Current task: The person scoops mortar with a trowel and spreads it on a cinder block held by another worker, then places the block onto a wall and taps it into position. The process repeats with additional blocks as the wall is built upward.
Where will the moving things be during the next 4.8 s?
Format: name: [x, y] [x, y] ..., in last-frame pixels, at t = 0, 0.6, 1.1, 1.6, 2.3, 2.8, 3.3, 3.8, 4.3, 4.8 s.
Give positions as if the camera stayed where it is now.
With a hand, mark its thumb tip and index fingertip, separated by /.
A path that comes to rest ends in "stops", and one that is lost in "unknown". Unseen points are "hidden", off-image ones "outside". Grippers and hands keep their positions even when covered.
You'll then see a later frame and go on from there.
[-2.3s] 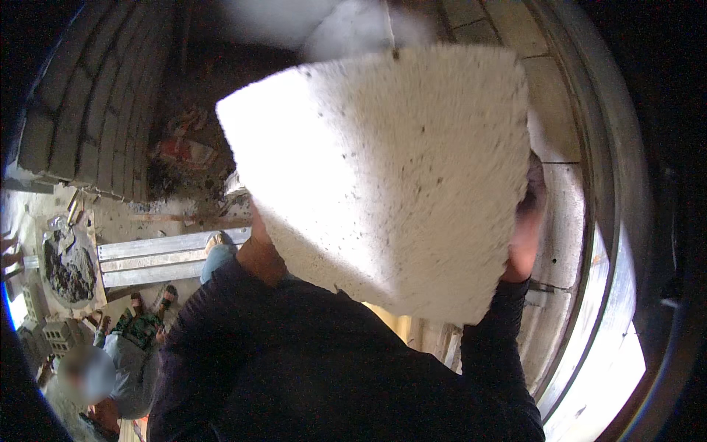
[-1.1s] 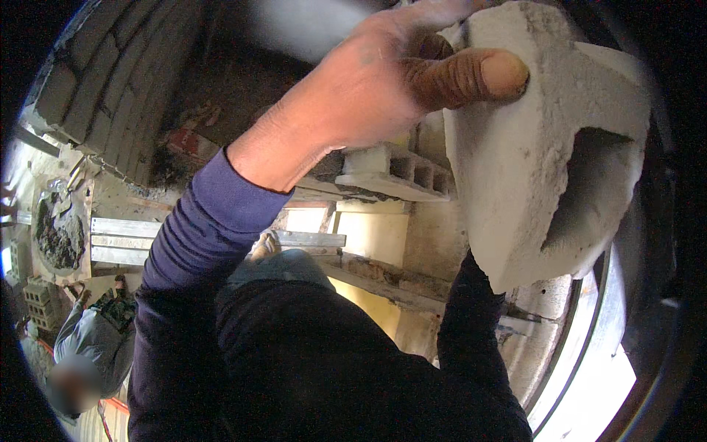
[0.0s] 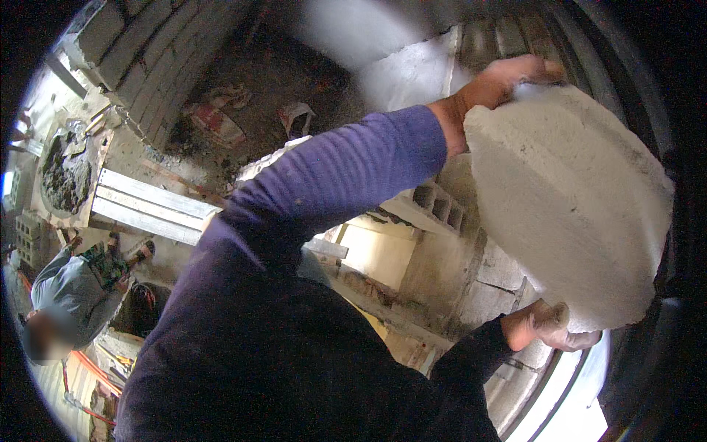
cut hollow cinder block: [569, 204] [571, 194] [533, 153] [416, 142] [364, 159] [353, 164] [351, 163] [357, 168] [377, 164] [352, 162]
left hand: [558, 84]/[567, 79] [559, 69]/[554, 91] [500, 59]/[505, 92] [396, 85]/[392, 108] [328, 123]/[316, 132] [314, 139]/[310, 130] [283, 164]/[280, 167] [325, 128]/[331, 112] [354, 143]/[353, 125] [334, 136]/[328, 122]
right hand: [574, 312]/[596, 313] [589, 284]/[617, 289] [548, 222]/[589, 219] [451, 194]/[474, 174] [381, 193]/[393, 190] [369, 196]/[384, 186] [365, 194]/[380, 184] [372, 190]/[381, 177] [378, 197]/[409, 186] [367, 191]/[353, 191]

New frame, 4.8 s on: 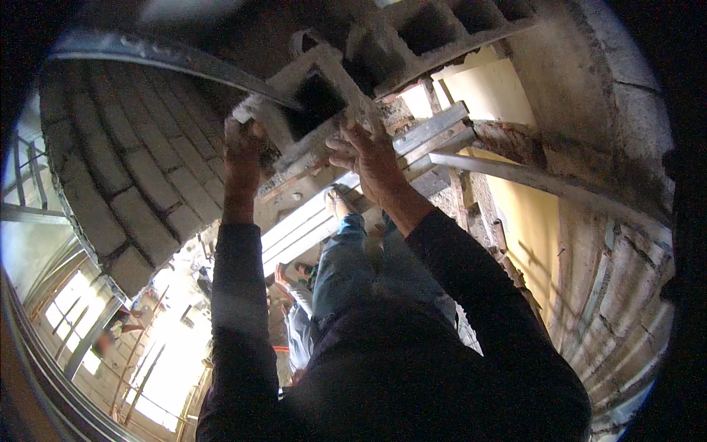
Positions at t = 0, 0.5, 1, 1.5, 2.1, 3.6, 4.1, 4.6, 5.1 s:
long metal straightedge: [525, 177] [525, 177] [525, 177] [525, 177] [557, 185] [500, 49] [461, 67] [419, 89] [409, 126]
left hand: [261, 122]/[249, 112] [259, 132]/[245, 117] [262, 134]/[248, 117] [248, 138]/[239, 132] [236, 133]/[222, 129] [248, 131]/[245, 126] [245, 132]/[243, 127] [249, 129]/[246, 124] [261, 123]/[253, 111]
right hand: [349, 122]/[359, 111] [346, 117]/[353, 109] [341, 121]/[351, 110] [524, 197]/[528, 193] [556, 193]/[562, 185] [496, 51]/[503, 38] [424, 93]/[429, 78] [395, 107]/[393, 97] [418, 116]/[411, 114]

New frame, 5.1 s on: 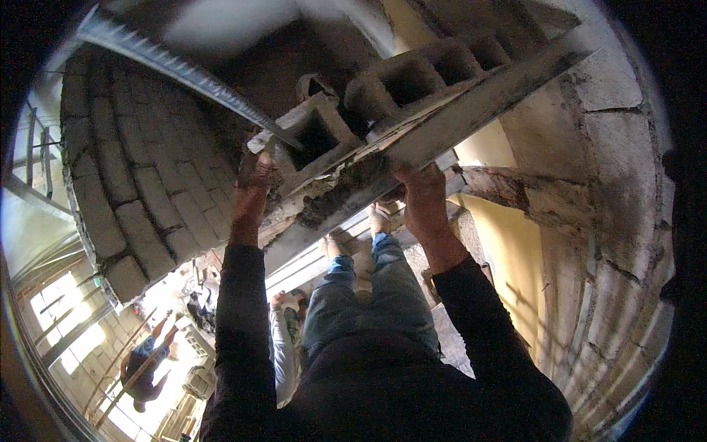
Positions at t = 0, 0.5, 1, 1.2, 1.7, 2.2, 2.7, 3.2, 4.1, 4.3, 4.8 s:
long metal straightedge: [387, 166] [339, 152] [421, 188] [439, 180] [483, 123] [475, 106] [495, 101] [496, 101] [497, 102] [493, 103] [478, 113]
left hand: [268, 158]/[262, 147] [243, 190]/[242, 177] [253, 179]/[273, 168] [229, 179]/[248, 158] [272, 204]/[268, 192] [316, 237]/[310, 232] [328, 243]/[328, 239] [380, 228]/[377, 222] [381, 242]/[379, 234] [375, 246]/[375, 239] [333, 239]/[330, 232]
right hand: [398, 159]/[394, 158] [361, 99]/[363, 91] [443, 166]/[446, 146] [444, 183]/[456, 165] [451, 137]/[458, 126] [447, 117]/[450, 112] [467, 108]/[474, 105] [467, 107]/[475, 103] [469, 118]/[466, 104] [468, 121]/[464, 107] [449, 127]/[452, 116]

